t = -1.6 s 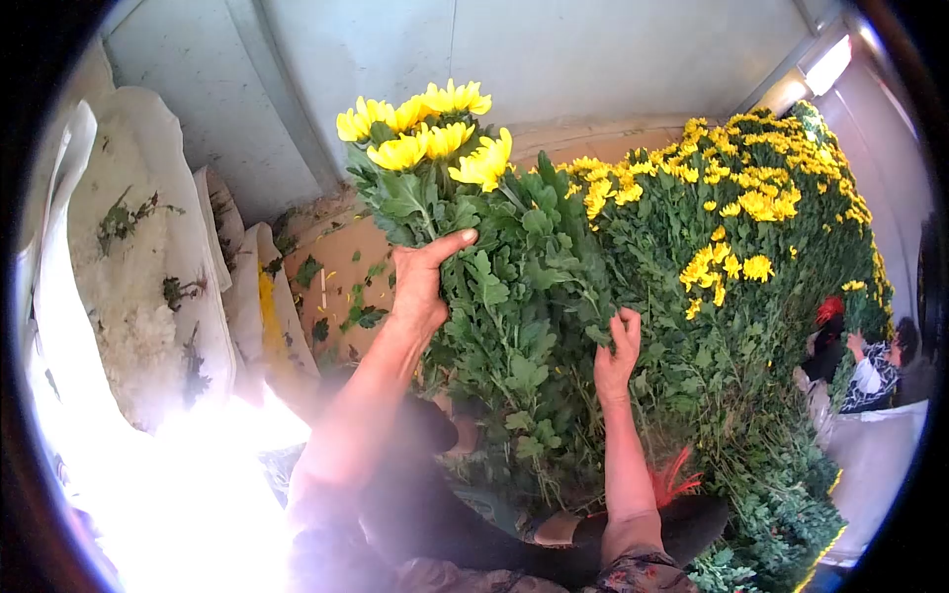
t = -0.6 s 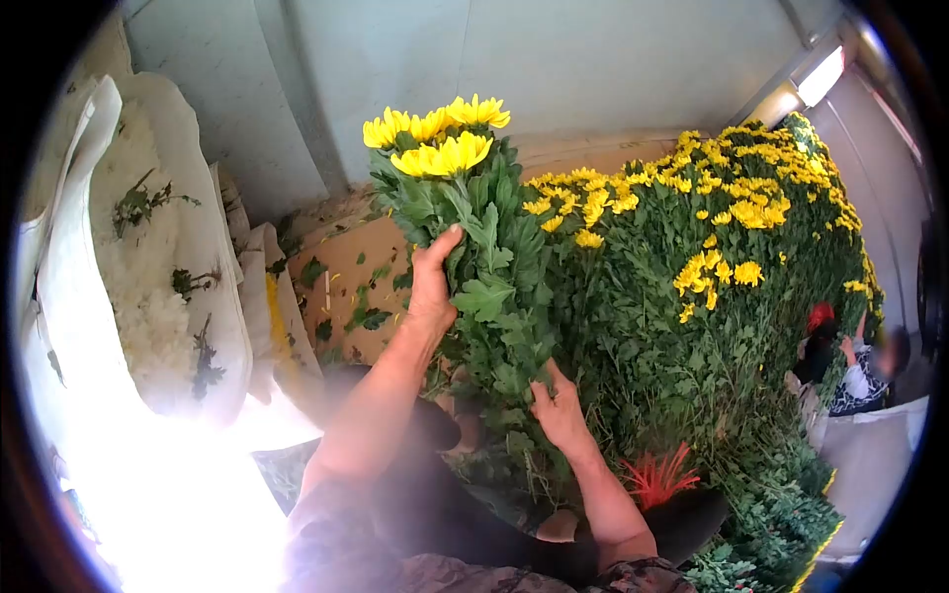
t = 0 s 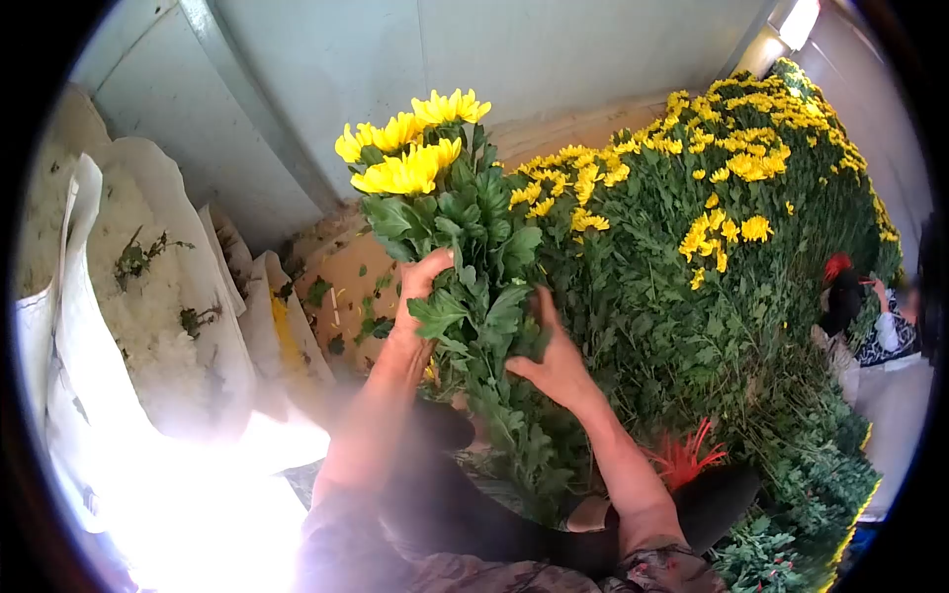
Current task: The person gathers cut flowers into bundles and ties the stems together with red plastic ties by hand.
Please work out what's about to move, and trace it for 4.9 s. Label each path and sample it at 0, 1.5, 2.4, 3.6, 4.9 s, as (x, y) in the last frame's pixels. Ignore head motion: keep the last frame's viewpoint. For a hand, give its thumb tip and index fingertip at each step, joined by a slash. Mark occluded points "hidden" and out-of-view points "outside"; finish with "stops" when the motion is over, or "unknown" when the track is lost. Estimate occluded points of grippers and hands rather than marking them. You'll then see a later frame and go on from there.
bunch of yellow chrysanthemums: (460, 267) (424, 275) (432, 272) (445, 272) (482, 250)
few yellow chrysanthemum stems: hidden (622, 291) (565, 262) (568, 264) hidden
left hand: (452, 254)/(462, 245) (420, 248)/(428, 245) (430, 243)/(436, 240) (441, 240)/(444, 240) (436, 260)/(470, 247)
right hand: (515, 349)/(540, 296) (629, 346)/(640, 329) (593, 315)/(606, 292) (601, 333)/(615, 286) (535, 397)/(567, 334)

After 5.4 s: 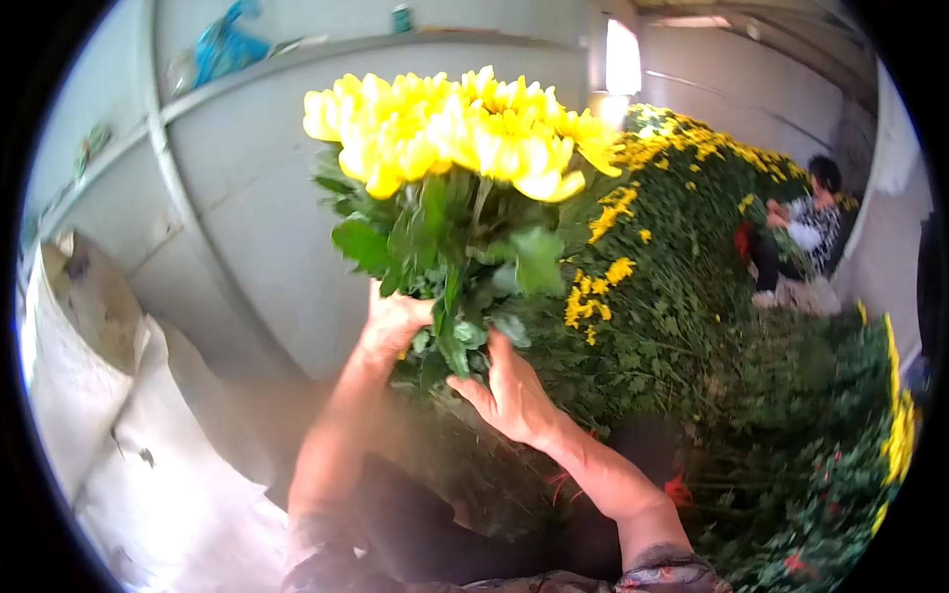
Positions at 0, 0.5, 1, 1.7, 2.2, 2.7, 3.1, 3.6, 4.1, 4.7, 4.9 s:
bunch of yellow chrysanthemums: (452, 245) (538, 448) (562, 440) (551, 453) (551, 465) (537, 453) (530, 391) (555, 367) (545, 385) (550, 395) (550, 396)
left hand: (451, 301)/(434, 262) (511, 473)/(517, 418) (519, 464)/(526, 413) (542, 484)/(544, 437) (521, 487)/(520, 412) (512, 466)/(508, 441) (506, 432)/(507, 413) (519, 425)/(522, 403) (516, 440)/(522, 411) (522, 446)/(530, 419) (516, 452)/(526, 426)
right hand: (453, 381)/(480, 325) (498, 523)/(499, 508) (624, 473)/(612, 470) (618, 506)/(629, 486) (560, 495)/(559, 433) (527, 539)/(525, 517) (651, 473)/(648, 472) (668, 453)/(661, 449) (661, 453)/(658, 457) (656, 458)/(647, 468) (650, 461)/(643, 468)

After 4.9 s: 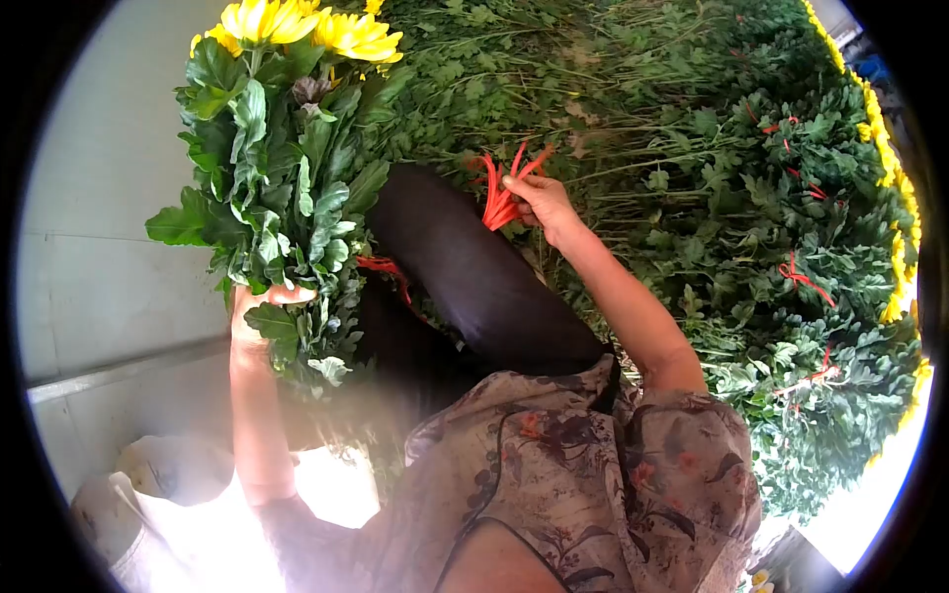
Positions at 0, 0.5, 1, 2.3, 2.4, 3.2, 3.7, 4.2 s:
bunch of yellow chrysanthemums: (282, 205) (286, 201) (270, 216) (368, 290) (366, 292) (368, 294) (363, 295) (367, 286)
red plastic tie: hidden (566, 162) (448, 115) (358, 253) (360, 244) (366, 267) (353, 279) (351, 283)
left hand: (291, 299)/(286, 258) (285, 291)/(280, 260) (258, 272)/(271, 251) (395, 279)/(371, 236) (360, 270)/(366, 230) (369, 262)/(363, 246) (336, 268)/(337, 255) (322, 270)/(337, 272)
right hand: (511, 176)/(509, 188) (562, 163)/(549, 165) (421, 157)/(411, 159) (347, 236)/(354, 238) (346, 229)/(359, 239) (324, 238)/(324, 242) (345, 249)/(344, 260) (366, 278)/(363, 262)

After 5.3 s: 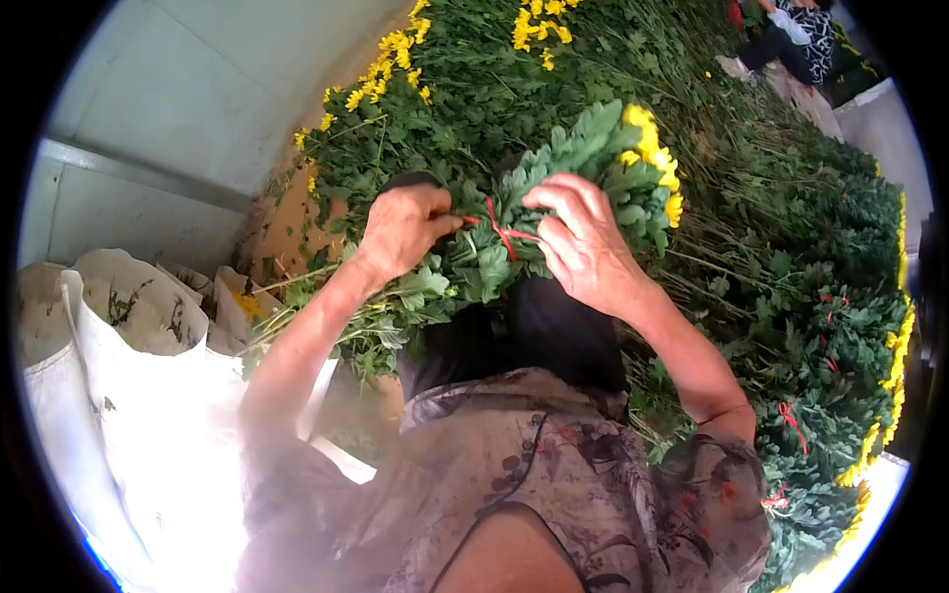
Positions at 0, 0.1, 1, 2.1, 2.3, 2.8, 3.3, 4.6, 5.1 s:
bunch of yellow chrysanthemums: (497, 237) (499, 238) (494, 248) (507, 246) (507, 247) (504, 246) (471, 244) (693, 187) (829, 219)
red plastic tie: (501, 233) (502, 229) hidden (508, 233) (508, 241) (503, 238) (648, 252) (785, 223) (877, 246)
left hand: (457, 225)/(436, 222) (474, 210)/(456, 213) (503, 242)/(505, 232) (498, 229)/(498, 222) (501, 244)/(508, 232) (476, 254)/(474, 230) (545, 272)/(563, 215) (279, 146)/(301, 134) (284, 75)/(293, 80)
right hand: (549, 244)/(553, 238) (527, 246)/(536, 244) (493, 217)/(496, 210) (524, 244)/(525, 236) (526, 244)/(525, 236) (573, 250)/(579, 236) (635, 234)/(579, 194) (770, 218)/(743, 181) (850, 238)/(835, 182)

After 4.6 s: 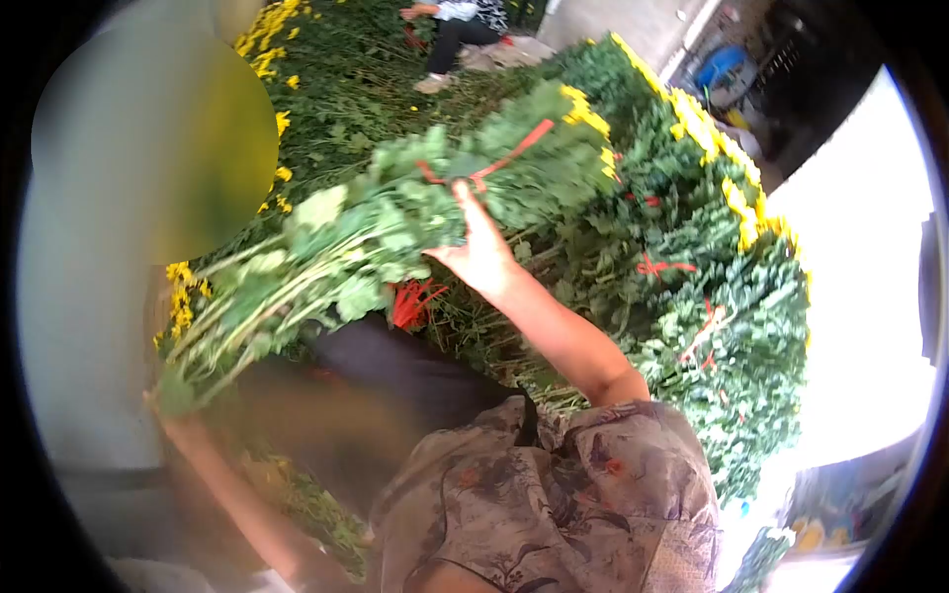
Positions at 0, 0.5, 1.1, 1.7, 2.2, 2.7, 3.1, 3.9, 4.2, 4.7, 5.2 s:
bunch of yellow chrysanthemums: (408, 215) (485, 142) (579, 192) (623, 223) (581, 209) hidden hidden hidden hidden hidden hidden
red plastic tie: (477, 173) (525, 114) (630, 170) (646, 196) (615, 194) hidden hidden hidden hidden hidden hidden
broken stem piece: hidden hidden (226, 285) (161, 384) (282, 343) hidden hidden hidden hidden hidden hidden
armful of loose chrysanthemums: hidden hidden hidden hidden (241, 344) (241, 344) (225, 361) (214, 340) (232, 233) (285, 241) (285, 241)
left hand: (147, 390)/(155, 374) (119, 330)/(126, 333) (129, 286)/(143, 259) (152, 353)/(157, 350) (273, 361)/(275, 345) (287, 410)/(294, 394) (222, 402)/(228, 409) (223, 373)/(230, 371) (218, 274)/(231, 283) (278, 387)/(256, 375) (376, 503)/(358, 489)
right hand: (464, 182)/(444, 176) (499, 135)/(473, 116) (613, 176)/(603, 175) (631, 205)/(649, 225) (572, 249)/(577, 226) (293, 334)/(291, 315) (282, 353)/(283, 315) (266, 352)/(262, 316) (292, 238)/(285, 205) (334, 359)/(328, 349) (376, 274)/(374, 271)

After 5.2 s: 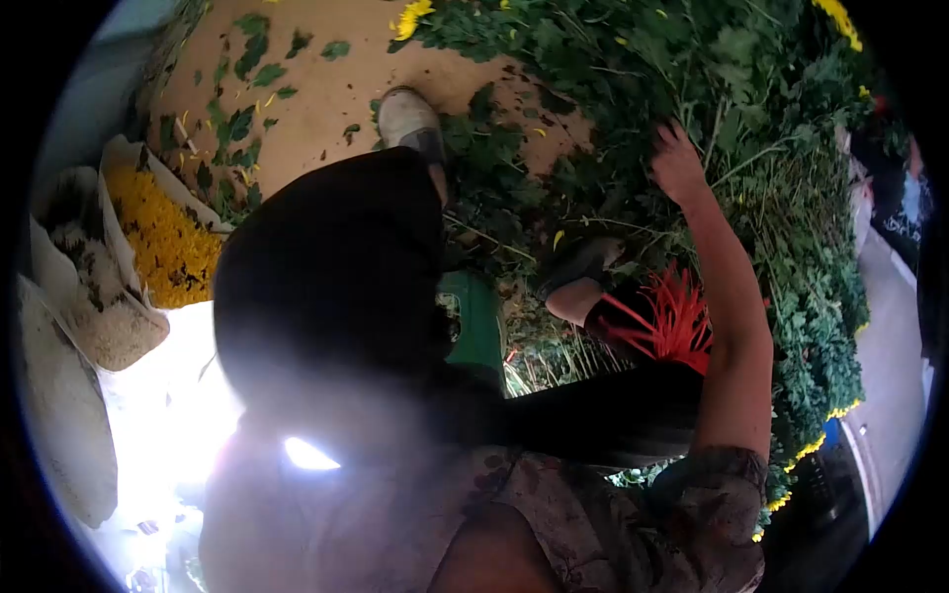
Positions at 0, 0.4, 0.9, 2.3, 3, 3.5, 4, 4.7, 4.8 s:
green plastic stool: (469, 326) (489, 291) (589, 277) (565, 253) (565, 253) (565, 253) (565, 253) (565, 253) hidden
leafy yellow chrysanthemum stem: hidden hidden hidden (822, 77) (795, 77) (762, 47) (708, 35) hidden outside
left hand: (356, 300)/(355, 267) (411, 277)/(420, 254) (429, 227)/(440, 204) unknown
right hand: (662, 172)/(665, 166) (614, 188)/(618, 165) (629, 257)/(637, 228) (733, 41)/(783, 40) (750, 132)/(764, 137) (741, 125)/(756, 126) (703, 152)/(716, 138) (899, 208)/(899, 201) (874, 151)/(892, 148)

